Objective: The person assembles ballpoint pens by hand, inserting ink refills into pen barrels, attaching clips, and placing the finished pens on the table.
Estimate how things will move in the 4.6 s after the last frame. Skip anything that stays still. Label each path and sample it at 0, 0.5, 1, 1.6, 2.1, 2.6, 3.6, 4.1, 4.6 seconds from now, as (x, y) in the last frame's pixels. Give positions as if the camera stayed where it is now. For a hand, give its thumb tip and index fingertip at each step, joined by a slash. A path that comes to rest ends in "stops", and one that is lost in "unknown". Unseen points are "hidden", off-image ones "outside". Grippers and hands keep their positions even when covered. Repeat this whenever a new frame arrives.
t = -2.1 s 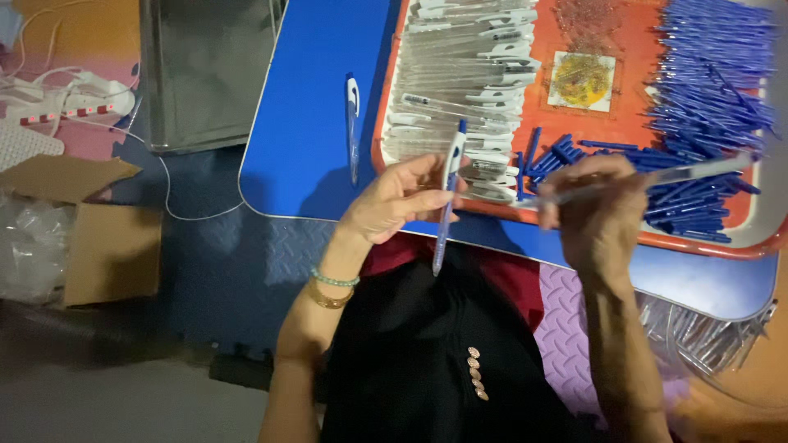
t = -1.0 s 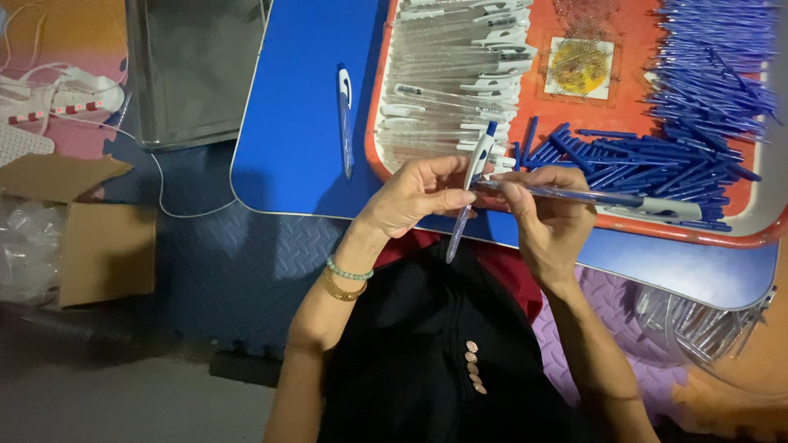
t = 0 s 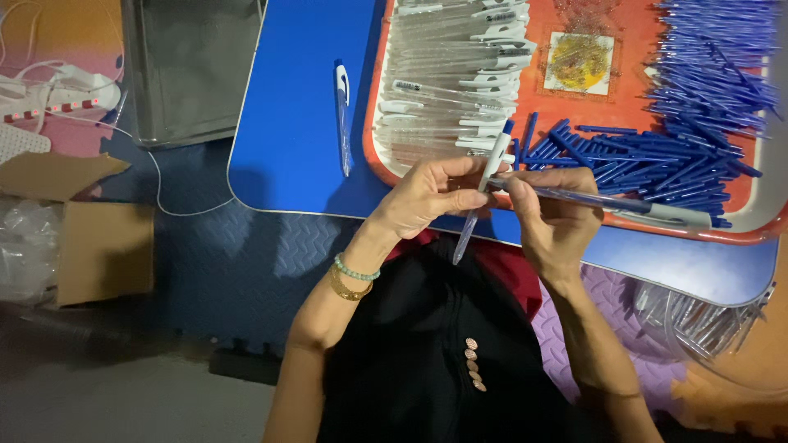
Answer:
clear pen with white clip: (483, 192) (486, 190) (487, 191) (492, 200) (499, 231) (494, 249) (486, 223) hidden hidden
clear pen with white clip and blue button: (606, 203) (610, 206) (610, 206) (627, 240) (600, 125) (731, 75) (631, 116) outside outside
left hand: (492, 200)/(505, 165) (499, 197)/(514, 165) (502, 203)/(510, 166) (501, 205)/(512, 171) (505, 241)/(533, 191) (509, 251)/(549, 193) (508, 225)/(549, 177) (443, 99)/(468, 76) (550, 16)/(540, 45)
right hand: (514, 180)/(534, 178) (532, 182)/(551, 183) (521, 182)/(541, 180) (544, 196)/(545, 202) (546, 168)/(537, 177) (692, 92)/(674, 119) (597, 144)/(588, 168) (780, 83)/outside outside/(786, 108)

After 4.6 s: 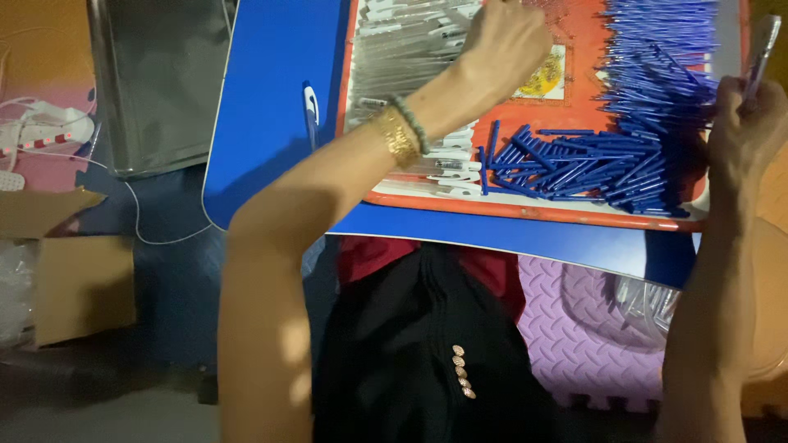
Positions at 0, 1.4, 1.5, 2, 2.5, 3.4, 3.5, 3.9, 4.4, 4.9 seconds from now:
clear pen with white clip: hidden (584, 64) (599, 72) (596, 78) (608, 66) (515, 45) (515, 45) (468, 34) hidden hidden
clear pen with white clip and blue button: (755, 76) (737, 80) (732, 81) (702, 93) (688, 90) (697, 85) (697, 85) (701, 82) (699, 84) (697, 87)
left hand: (507, 32)/(499, 59) (585, 51)/(589, 62) (585, 58)/(604, 73) (583, 72)/(605, 86) (610, 91)/(613, 88) (522, 31)/(533, 47) (517, 36)/(532, 50) (517, 23)/(525, 6) (441, 118)/(446, 91) (314, 124)/(300, 99)
right hand: (736, 77)/(733, 103) (710, 91)/(708, 108) (710, 95)/(701, 104) (675, 98)/(682, 94) (671, 101)/(679, 87) (686, 97)/(695, 87) (687, 95)/(694, 93) (684, 89)/(694, 88) (683, 87)/(694, 103) (680, 94)/(687, 97)

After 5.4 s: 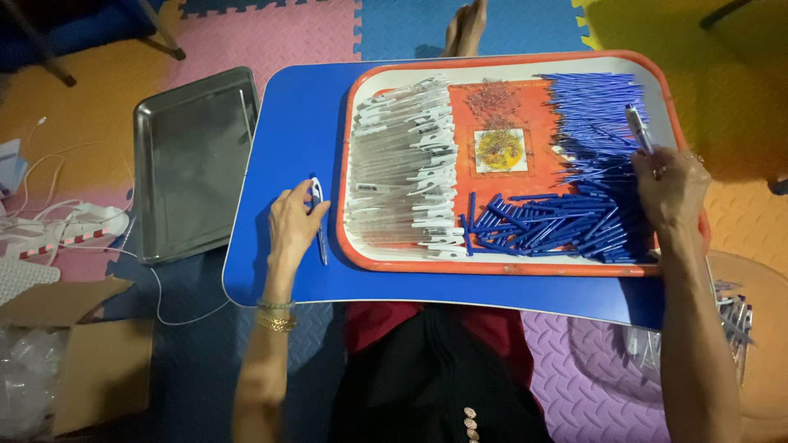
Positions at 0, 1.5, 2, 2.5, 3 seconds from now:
clear pen with white clip and blue button: (646, 145) (667, 150) (548, 190) (536, 206) (539, 210)
clear pen with white clip and blue button: (319, 219) (332, 203) (417, 211) (436, 217) (441, 220)
left hand: (326, 203)/(310, 179) (326, 188)/(328, 165) (420, 209)/(423, 180) (444, 223)/(442, 192) (451, 230)/(449, 194)
right hand: (635, 153)/(644, 155) (666, 143)/(625, 162) (475, 203)/(491, 188) (456, 204)/(468, 200) (457, 205)/(468, 201)

